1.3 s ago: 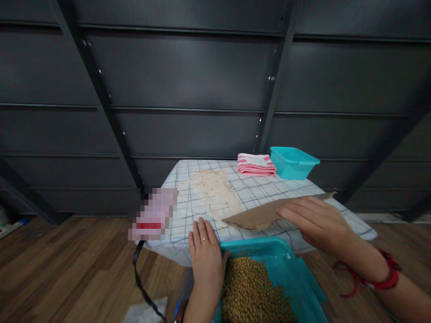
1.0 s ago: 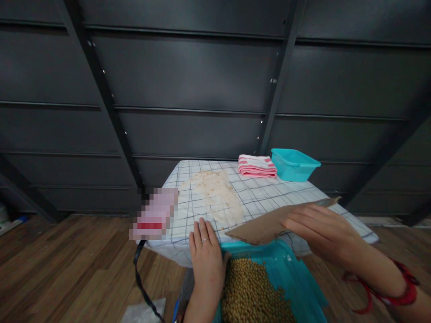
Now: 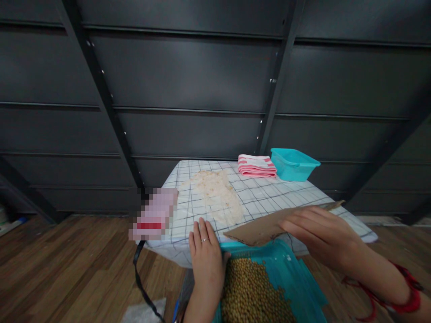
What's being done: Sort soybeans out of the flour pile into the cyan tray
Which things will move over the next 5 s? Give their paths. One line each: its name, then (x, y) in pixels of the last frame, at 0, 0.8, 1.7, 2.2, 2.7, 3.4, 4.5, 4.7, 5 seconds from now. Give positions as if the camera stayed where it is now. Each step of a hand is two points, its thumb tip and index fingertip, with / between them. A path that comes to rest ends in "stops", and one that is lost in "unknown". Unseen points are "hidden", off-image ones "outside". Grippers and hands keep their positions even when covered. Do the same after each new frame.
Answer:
brown cardboard piece: (277, 224) (295, 216) (288, 216) (284, 220) (281, 224) (290, 212) (288, 208) (281, 204) (284, 210)
right hand: (299, 226)/(282, 236) (321, 222)/(289, 224) (313, 216)/(287, 223) (310, 222)/(288, 227) (299, 225)/(283, 231) (316, 215)/(284, 219) (299, 210)/(279, 212) (292, 208)/(273, 208) (295, 213)/(278, 215)

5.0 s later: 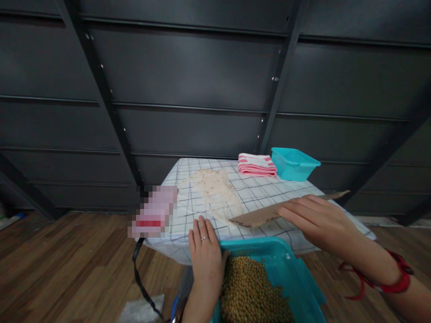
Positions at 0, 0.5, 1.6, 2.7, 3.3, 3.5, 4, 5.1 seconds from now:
brown cardboard piece: (284, 209) (292, 218) (301, 230) (272, 203) (254, 197) (264, 202) (263, 210) (243, 207)
right hand: (294, 212)/(278, 214) (312, 223)/(290, 228) (330, 238)/(307, 228) (288, 206)/(270, 206) (259, 204)/(249, 203) (285, 206)/(265, 206) (279, 219)/(264, 218) (247, 214)/(238, 212)

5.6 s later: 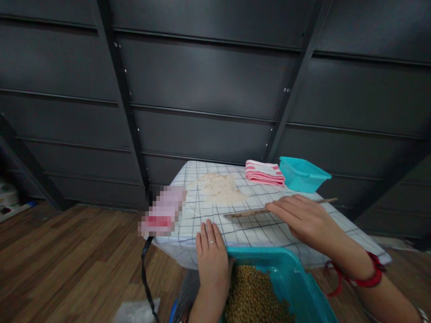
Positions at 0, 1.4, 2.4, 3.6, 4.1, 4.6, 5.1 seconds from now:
brown cardboard piece: (276, 209) (254, 188) (271, 185) (296, 196) (308, 213) (325, 231) (335, 225)
right hand: (286, 209)/(266, 207) (261, 184)/(250, 184) (275, 183)/(263, 182) (306, 195)/(286, 194) (323, 214)/(301, 213) (360, 231)/(331, 233) (372, 231)/(342, 223)

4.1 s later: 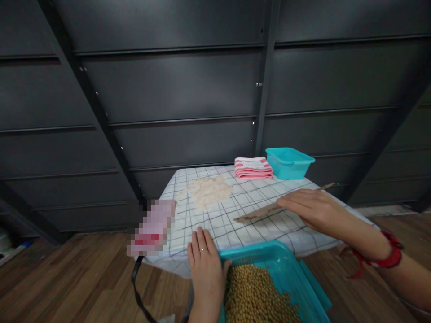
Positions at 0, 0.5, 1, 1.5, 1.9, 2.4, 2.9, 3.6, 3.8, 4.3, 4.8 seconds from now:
brown cardboard piece: (283, 205) (294, 221) (307, 212) (276, 202) (258, 196) (261, 199) (244, 167) (247, 177) (250, 176) (259, 178) (262, 177)
right hand: (295, 203)/(278, 206) (322, 216)/(299, 221) (340, 211)/(312, 209) unknown

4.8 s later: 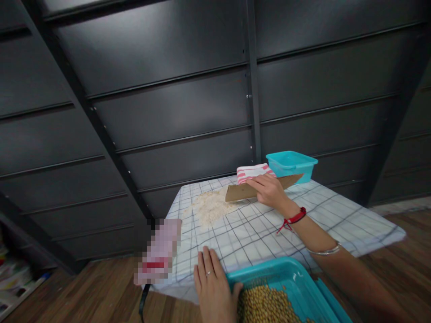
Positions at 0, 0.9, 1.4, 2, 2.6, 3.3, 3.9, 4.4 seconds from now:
brown cardboard piece: (261, 188) (260, 193) (260, 194) (262, 203) (262, 211) (269, 212) (272, 230) (279, 242)
right hand: (258, 188)/(244, 184) (259, 190)/(246, 189) (258, 193)/(243, 193) (267, 207)/(251, 209) (277, 214)/(255, 215) (288, 216)/(267, 216) (290, 230)/(269, 237) (300, 238)/(275, 244)

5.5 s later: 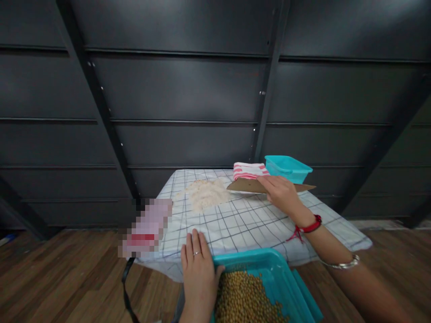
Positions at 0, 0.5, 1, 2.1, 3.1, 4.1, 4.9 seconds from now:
brown cardboard piece: (268, 187) (262, 183) (263, 184) (263, 186) (263, 188) (266, 188) (270, 196)
right hand: (271, 187)/(256, 180) (260, 183)/(248, 179) (262, 184)/(249, 179) (263, 187)/(250, 182) (264, 188)/(250, 184) (266, 188)/(252, 183) (273, 198)/(256, 194)

